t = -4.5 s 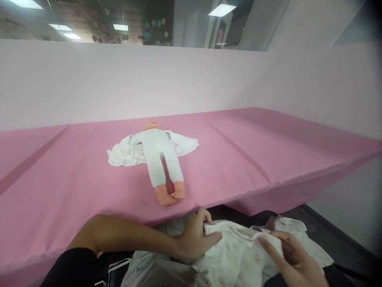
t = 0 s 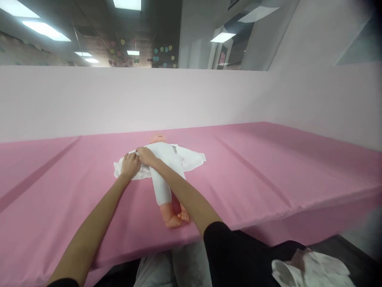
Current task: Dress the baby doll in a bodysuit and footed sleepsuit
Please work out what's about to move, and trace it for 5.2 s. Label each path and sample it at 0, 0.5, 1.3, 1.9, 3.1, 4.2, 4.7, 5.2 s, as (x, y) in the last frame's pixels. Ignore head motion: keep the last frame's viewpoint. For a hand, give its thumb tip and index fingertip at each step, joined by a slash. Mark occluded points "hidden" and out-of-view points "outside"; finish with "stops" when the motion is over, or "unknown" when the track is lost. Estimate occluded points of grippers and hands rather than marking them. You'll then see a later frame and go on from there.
baby doll: (167, 163) (167, 163) (167, 166) (166, 167) (173, 169) stops
white long-sleeved baby top: (140, 167) (139, 170) (140, 171) (140, 172) (141, 170) hidden (196, 160) (197, 160)
left hand: (140, 160)/(139, 159) (138, 164)/(137, 162) (128, 167)/(128, 166) (126, 168)/(126, 169) (131, 166)/(130, 169) unknown
right hand: (142, 156)/(138, 154) (137, 159)/(136, 157) (143, 152)/(138, 151) (143, 152)/(138, 147) (171, 163)/(175, 152) (175, 163)/(174, 153) stops

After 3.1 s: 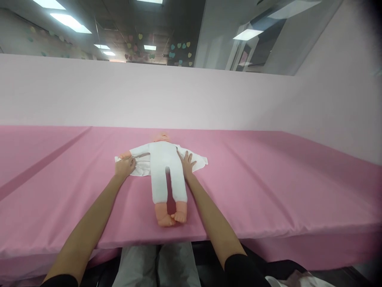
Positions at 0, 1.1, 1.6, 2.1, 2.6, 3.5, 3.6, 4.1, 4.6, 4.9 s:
baby doll: (166, 163) (166, 163) (166, 163) (166, 163) (163, 161) (156, 163) (154, 163) (150, 162) stops
white long-sleeved baby top: (143, 165) hidden (198, 162) (200, 162) (142, 165) (180, 164) stops
right hand: (173, 162)/(178, 151) (176, 162)/(177, 153) (180, 161)/(179, 153) (178, 160)/(178, 151) (181, 161)/(179, 155) (189, 160)/(189, 157) (188, 161)/(189, 158) (190, 162)/(191, 158) (187, 160)/(185, 152) (188, 162)/(186, 154)

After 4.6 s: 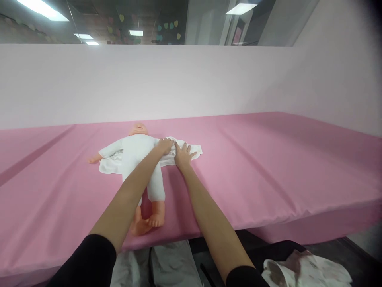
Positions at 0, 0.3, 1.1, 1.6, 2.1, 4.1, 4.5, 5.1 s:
baby doll: (140, 158) (140, 158) (137, 158) (136, 157) (138, 160) (92, 142) (90, 146) (88, 153)
white long-sleeved baby top: (170, 155) (169, 156) (168, 156) (169, 157) (162, 157) stops
left hand: (172, 146)/(174, 143) (176, 145)/(175, 144) (175, 149)/(168, 147) (174, 149)/(173, 142) (149, 148)/(148, 141) (77, 144)/(75, 137) unknown
right hand: (179, 151)/(176, 143) (180, 152)/(178, 145) (180, 153)/(181, 151) (180, 153)/(182, 148) (178, 153)/(178, 149) (98, 141)/(109, 130) (94, 145)/(103, 137) (95, 148)/(101, 141)

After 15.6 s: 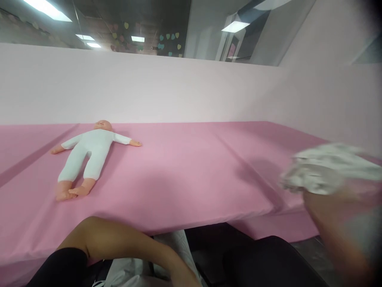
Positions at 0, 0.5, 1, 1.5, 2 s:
white baby bodysuit: hidden (228, 169) (229, 170) (188, 123) (142, 151)

